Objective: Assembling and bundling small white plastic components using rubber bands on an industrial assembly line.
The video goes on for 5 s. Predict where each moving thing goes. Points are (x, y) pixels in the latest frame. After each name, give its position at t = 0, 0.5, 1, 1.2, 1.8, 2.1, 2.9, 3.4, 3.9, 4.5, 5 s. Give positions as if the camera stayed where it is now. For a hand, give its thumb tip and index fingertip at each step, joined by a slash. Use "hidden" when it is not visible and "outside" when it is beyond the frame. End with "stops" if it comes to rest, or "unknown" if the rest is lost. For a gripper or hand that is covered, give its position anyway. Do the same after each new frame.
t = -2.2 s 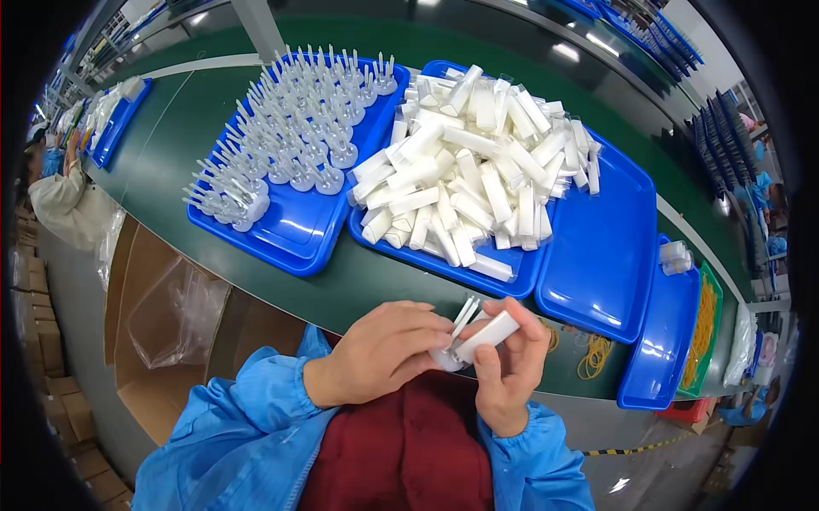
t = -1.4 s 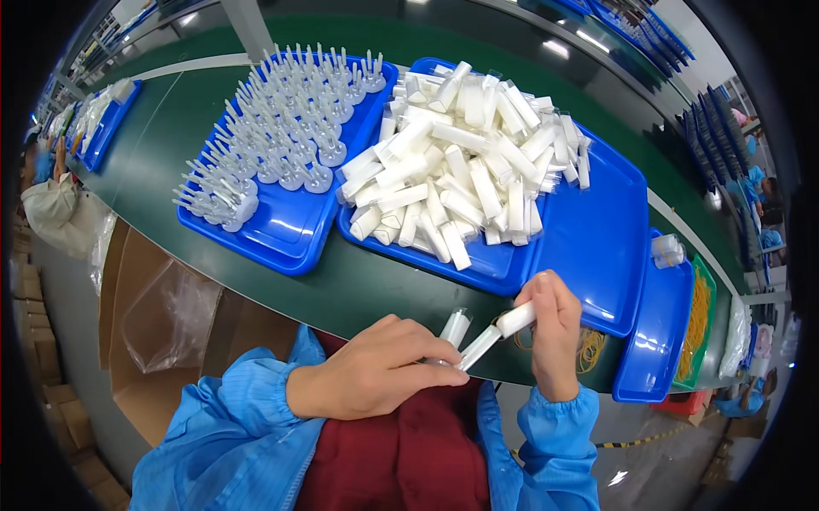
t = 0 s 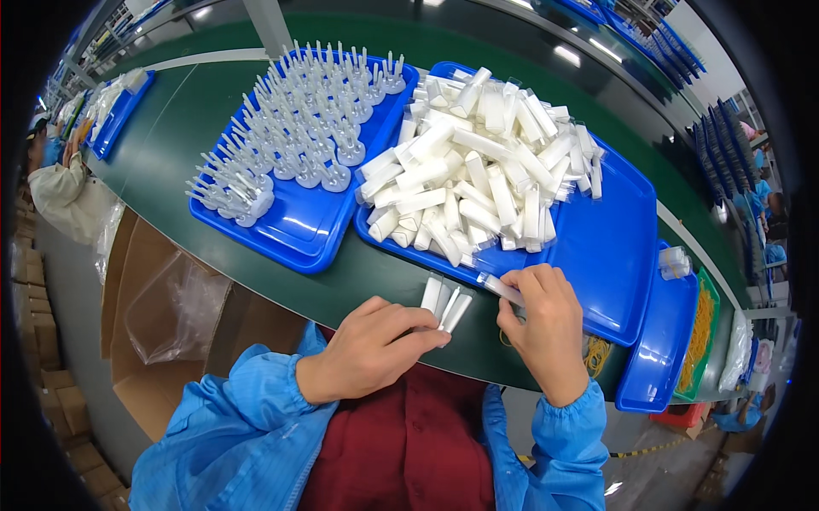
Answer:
clear plastic pronged holder: (438, 319) (465, 341) (472, 337) (469, 338) (437, 366) (430, 345) (473, 373) (474, 377) (479, 354) (695, 301) (679, 270)
white wedge sponge: (504, 290) (514, 300) (495, 328) (491, 331) hidden hidden hidden hidden hidden hidden hidden
yellow rubber band: hidden hidden hidden hidden (512, 330) (510, 327) (459, 370) (448, 402) (464, 349) hidden hidden
left hand: (421, 347)/(443, 336) (439, 380)/(469, 366) (443, 366)/(459, 349) (449, 374)/(452, 305) (459, 387)/(461, 376) (463, 373)/(444, 359) (480, 395)/(481, 374) (482, 387)/(474, 404) (476, 354)/(491, 266) (491, 378)/(521, 324) (355, 265)/(357, 252)
right hand: (510, 300)/(512, 276) (519, 286)/(520, 263) (465, 336)/(497, 301) (461, 342)/(497, 300) (432, 393)/(460, 333) (505, 336)/(517, 331) (444, 396)/(477, 320) (439, 422)/(438, 400) (451, 378)/(494, 310) (690, 302)/(703, 289) (700, 279)/(709, 260)

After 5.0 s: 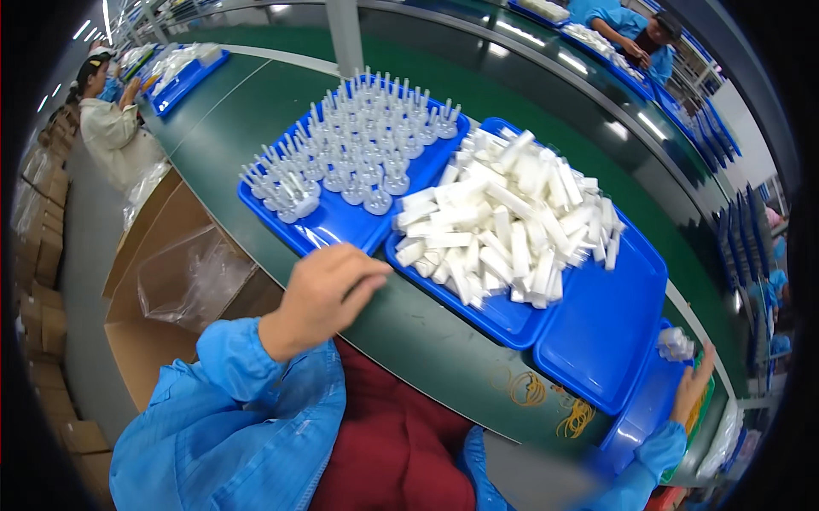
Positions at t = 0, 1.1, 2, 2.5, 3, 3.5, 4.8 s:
clear plastic pronged holder: hidden (307, 190) (464, 378) (468, 363) (440, 330) (449, 353) (458, 381)
white wedge sponge: hidden (524, 292) (528, 348) (492, 362) (459, 321) (468, 347) hidden
white wedge sponge: hidden hidden hidden hidden (516, 281) (529, 319) hidden
left hand: (379, 281)/(384, 270) (327, 220)/(321, 205) (447, 403)/(463, 396) (441, 379)/(457, 372) (430, 351)/(435, 334) (428, 371)/(450, 358) (427, 391)/(450, 393)
right hand: (698, 362)/(710, 344) (516, 305)/(533, 276) (539, 332)/(542, 309) (480, 359)/(508, 323) (516, 299)/(538, 259) (536, 313)/(539, 281) (519, 334)/(508, 354)

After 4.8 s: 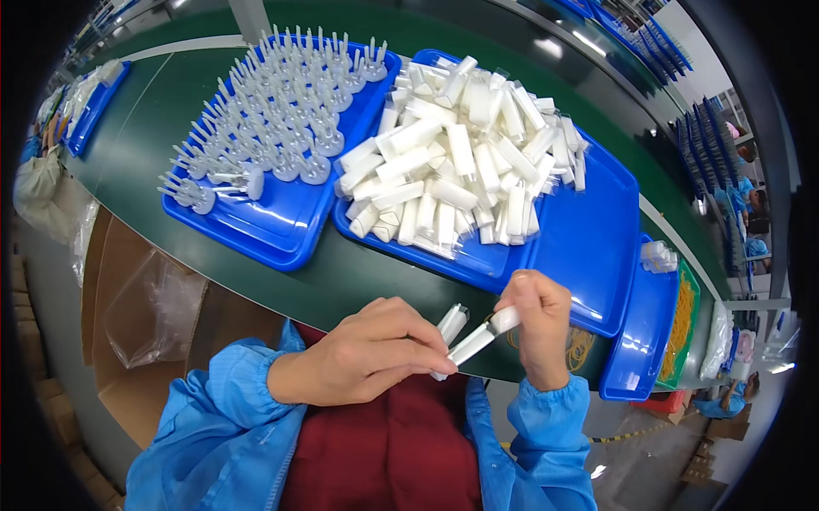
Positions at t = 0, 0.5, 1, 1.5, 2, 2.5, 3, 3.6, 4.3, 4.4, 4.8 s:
clear plastic pronged holder: (453, 350) (460, 344) (438, 302) (464, 329) (418, 353) (416, 355) (408, 321) (438, 329) (422, 373) (422, 333) (459, 354)
white wedge sponge: (507, 318) (476, 356) (457, 291) hidden hidden hidden hidden hidden hidden hidden hidden
white wedge sponge: hidden hidden (512, 209) (508, 288) hidden hidden hidden hidden hidden hidden hidden
yellow rubber band: (494, 325) (494, 325) (494, 325) (494, 325) (494, 325) (489, 327) (484, 329) (492, 327) (462, 340) (458, 342) (441, 349)
left hand: (422, 367)/(448, 366) (424, 384)/(454, 376) (423, 335)/(433, 322) (434, 365)/(458, 359) (430, 381)/(437, 336) (439, 383)/(425, 377) (440, 340)/(428, 324) (469, 363)/(452, 350) (442, 337)/(454, 350) (448, 326)/(459, 312) (466, 356)/(467, 259)
right hand: (503, 282)/(496, 303) (455, 329)/(479, 346) (512, 230)/(529, 199) (512, 283)/(512, 243) (423, 365)/(439, 317) (449, 367)/(471, 325) (488, 321)/(498, 321) (497, 331)/(532, 295) (440, 398)/(460, 355) (526, 357)/(513, 277) (436, 371)/(477, 310)

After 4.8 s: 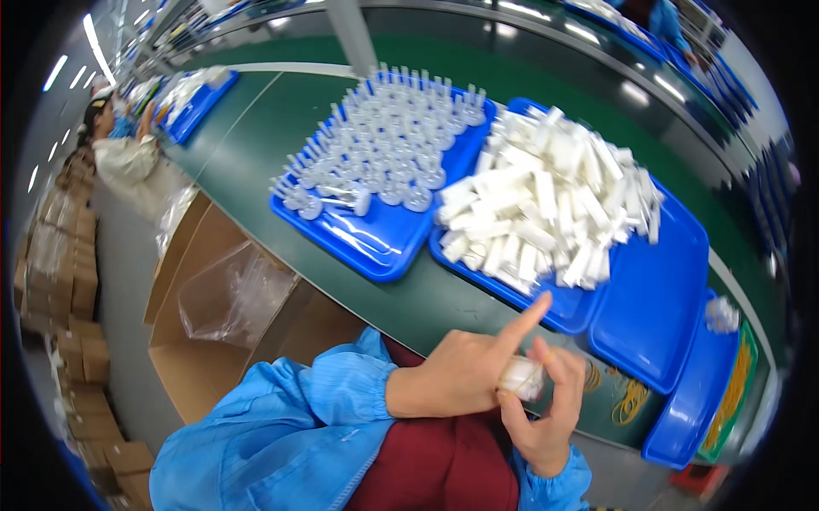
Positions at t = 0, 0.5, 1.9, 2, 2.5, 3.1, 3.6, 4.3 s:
clear plastic pronged holder: (518, 377) (710, 383) (726, 335) stops
clear plastic pronged holder: (349, 198) hidden (509, 320) (507, 320) (520, 367) (519, 391) (535, 379) (517, 348)
white wedge sponge: hidden hidden (561, 278) (554, 282) (581, 347) (578, 387) (542, 395) (540, 337)
left hand: (524, 386)/(540, 293) (351, 207)/(341, 188) (493, 342)/(508, 334) (491, 344)/(506, 335) (498, 385)/(517, 374) (500, 406)/(514, 391) (513, 394)/(532, 387) (501, 366)/(517, 354)
right hand: (494, 395)/(542, 340) (709, 393)/(730, 385) (573, 302)/(582, 270) (564, 295)/(567, 268) (591, 340)/(584, 339) (599, 356)/(580, 368) (553, 372)/(553, 375) (601, 289)/(621, 262)

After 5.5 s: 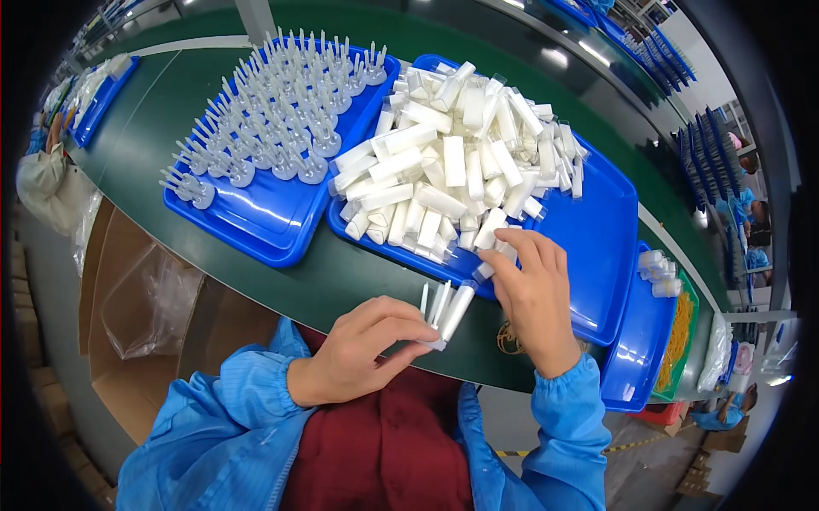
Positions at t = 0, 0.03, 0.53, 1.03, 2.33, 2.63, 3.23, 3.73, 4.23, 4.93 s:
clear plastic pronged holder: (438, 326) (436, 325) (451, 341) (449, 342) (441, 333) (449, 336) (450, 339) (490, 350) (463, 333) (428, 342)
white wedge sponge: (494, 263) (493, 261) (503, 297) (503, 304) (464, 327) hidden hidden hidden hidden hidden
white wedge sponge: hidden hidden hidden hidden (507, 275) (500, 293) (479, 333) (516, 351) hidden hidden
left hand: (419, 348)/(432, 334) (418, 349)/(431, 335) (429, 368)/(454, 365) (428, 372)/(452, 366) (423, 370)/(443, 362) (425, 378)/(455, 367) (423, 376)/(449, 364) (440, 401)/(446, 337) (476, 371)/(471, 348) (458, 376)/(446, 363)
right hand: (506, 280)/(492, 254) (505, 277)/(493, 252) (511, 289)/(520, 255) (509, 298)/(520, 265) (509, 269)/(520, 230) (504, 288)/(514, 249) (466, 339)/(496, 295) (512, 355)/(545, 320) (445, 370)/(487, 311) (497, 353)/(513, 339)

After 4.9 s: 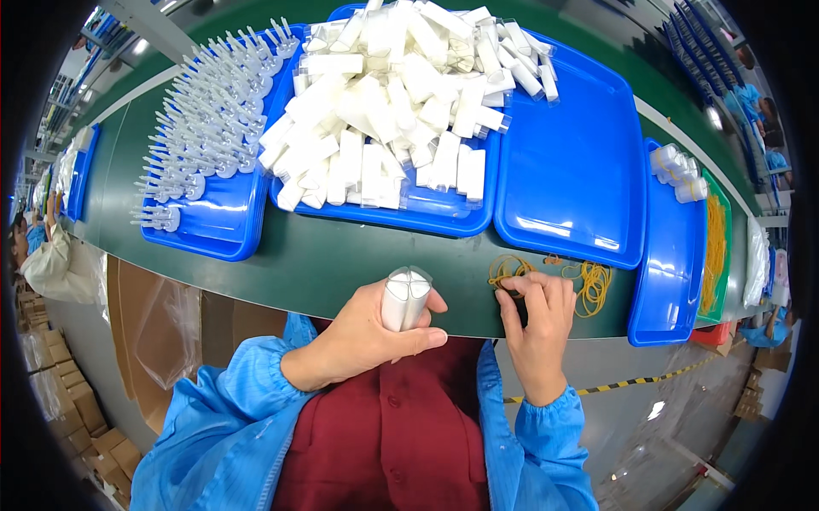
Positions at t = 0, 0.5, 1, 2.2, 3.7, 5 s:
clear plastic pronged holder: (404, 301) (392, 303) (387, 299) (389, 292) (431, 325) (423, 317)
yellow rubber band: hidden (509, 272) (509, 272) (515, 273) (404, 319) (416, 318)
small rubber band scrap: (552, 261) (552, 261) (551, 260) (580, 14) stops
left hand: (445, 334)/(432, 321) (431, 330)/(414, 317) (427, 325)/(418, 314) (433, 313)/(413, 300) (430, 320)/(440, 226) (393, 237)/(463, 246)
right hand: (501, 297)/(513, 278) (587, 229)/(597, 226) (558, 269)/(566, 258) (523, 273)/(531, 271) (405, 350)/(452, 248) (429, 331)/(444, 289)

